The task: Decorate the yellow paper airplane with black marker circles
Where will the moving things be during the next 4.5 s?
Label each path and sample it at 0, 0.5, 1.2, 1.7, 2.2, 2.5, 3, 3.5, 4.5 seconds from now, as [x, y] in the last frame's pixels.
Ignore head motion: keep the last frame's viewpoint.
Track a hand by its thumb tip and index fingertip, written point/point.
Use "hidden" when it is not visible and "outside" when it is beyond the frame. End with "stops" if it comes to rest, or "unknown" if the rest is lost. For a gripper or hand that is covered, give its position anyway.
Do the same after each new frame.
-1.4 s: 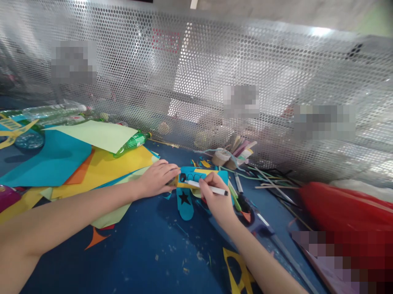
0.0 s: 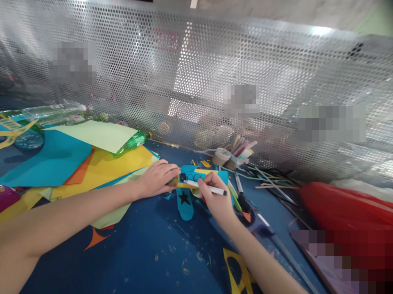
white marker with black tip: [205, 187] [205, 187] [205, 187] [206, 186] [206, 187] [206, 187] [207, 186] [229, 183] [215, 176]
right hand: [197, 179]/[206, 189] [197, 178]/[205, 190] [198, 178]/[206, 188] [198, 177]/[206, 187] [197, 177]/[206, 188] [198, 177]/[206, 188] [199, 177]/[207, 187] [227, 168]/[225, 181] [208, 164]/[216, 176]

